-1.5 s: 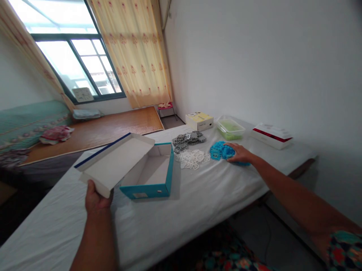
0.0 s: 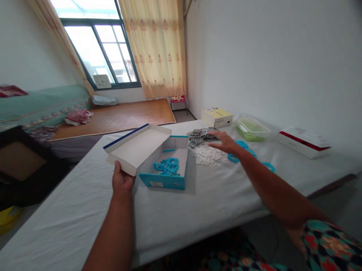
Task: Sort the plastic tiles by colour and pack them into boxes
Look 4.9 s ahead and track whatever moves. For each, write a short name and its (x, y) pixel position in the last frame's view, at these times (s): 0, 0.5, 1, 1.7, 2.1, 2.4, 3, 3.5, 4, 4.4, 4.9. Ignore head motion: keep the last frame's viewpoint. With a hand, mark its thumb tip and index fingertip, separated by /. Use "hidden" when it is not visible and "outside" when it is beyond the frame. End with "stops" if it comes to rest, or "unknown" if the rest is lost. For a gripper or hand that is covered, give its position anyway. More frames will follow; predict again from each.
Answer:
handful of blue plastic tiles: (242, 148) (237, 148) (238, 145) (182, 141) (175, 162) hidden hidden hidden hidden hidden hidden
handful of blue plastic tiles: hidden hidden hidden (234, 147) (234, 147) (234, 144) (234, 139) (171, 157) hidden hidden hidden
handful of blue plastic tiles: hidden hidden (257, 162) (257, 162) (257, 162) (257, 162) (257, 162) (257, 162) (257, 160) (244, 156) (246, 158)
right hand: (209, 147)/(207, 136) (237, 155)/(232, 145) (243, 150)/(237, 144) (183, 148)/(176, 133) (215, 136)/(213, 133) unknown

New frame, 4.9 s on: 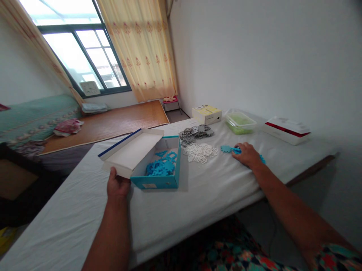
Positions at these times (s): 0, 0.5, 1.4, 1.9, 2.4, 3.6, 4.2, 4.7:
blue shoebox with hinged lid: (157, 164) (158, 164) (159, 166) (158, 165) (160, 166) (155, 164) (151, 158) (159, 129)
handful of blue plastic tiles: (235, 151) (236, 148) (166, 162) hidden hidden hidden hidden hidden
few blue plastic tiles: hidden hidden (194, 161) (211, 151) (197, 158) hidden hidden hidden
left hand: (113, 168)/(114, 162) (114, 168)/(117, 162) (115, 167)/(118, 161) (115, 168)/(117, 162) (114, 168)/(118, 162) (146, 194)/(151, 180) (135, 172)/(135, 166) (147, 155)/(150, 154)
right hand: (233, 153)/(236, 148) (232, 149)/(234, 146) (189, 146)/(185, 139) (210, 156)/(206, 148) (196, 162)/(195, 157) (183, 169)/(180, 160) (168, 162)/(168, 156) (169, 126)/(171, 127)

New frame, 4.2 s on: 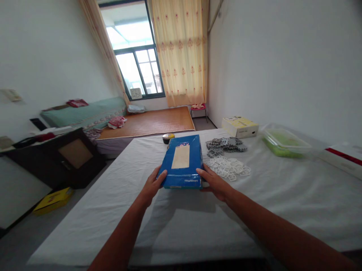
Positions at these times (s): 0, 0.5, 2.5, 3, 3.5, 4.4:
blue shoebox with hinged lid: (182, 161) (189, 134) (188, 130) (188, 131) (188, 129) hidden
left hand: (167, 171)/(166, 165) (175, 157)/(178, 156) (181, 160)/(184, 161) (177, 151)/(178, 151) (179, 135)/(178, 135) unknown
right hand: (198, 170)/(196, 163) (200, 133)/(201, 134) unknown

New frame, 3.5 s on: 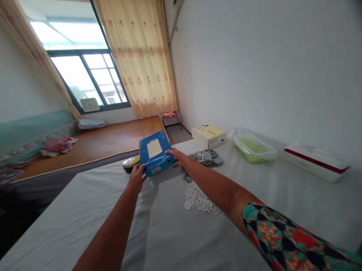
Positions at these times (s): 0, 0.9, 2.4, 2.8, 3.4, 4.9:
blue shoebox with hinged lid: (156, 153) hidden (261, 136) stops
white box with red stripe: (315, 162) (315, 162) (315, 162) hidden hidden (300, 155)

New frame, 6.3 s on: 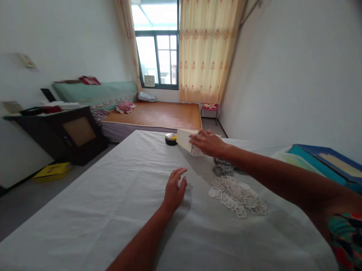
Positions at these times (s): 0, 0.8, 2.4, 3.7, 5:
yellow Mickey Mouse box lid: (192, 141) (186, 154) (130, 182) stops
white cardboard box base: (198, 151) (194, 182) (194, 178) (196, 177) (197, 176)
handful of grey plastic tiles: hidden hidden (242, 162) (241, 157) (194, 176)
left hand: (184, 179)/(187, 171) (183, 183)/(167, 158) (179, 178)/(184, 175) (178, 179)/(184, 177) (178, 177)/(177, 165)
right hand: (200, 145)/(190, 141) (189, 166)/(176, 147) (238, 172)/(235, 155) (247, 163)/(245, 155) (218, 163)/(219, 148)

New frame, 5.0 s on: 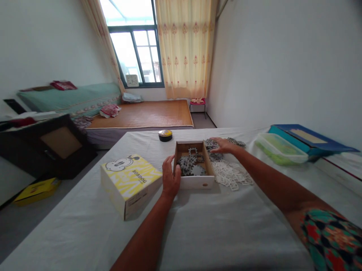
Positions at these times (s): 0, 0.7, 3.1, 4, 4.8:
handful of grey plastic tiles: (214, 148) (212, 147) (190, 159) hidden hidden
handful of grey plastic tiles: (235, 142) (235, 142) (229, 143) (195, 157) hidden
right hand: (211, 150)/(210, 137) (212, 152)/(210, 143) (235, 150)/(228, 144) (201, 144)/(197, 135) (221, 160)/(218, 154)

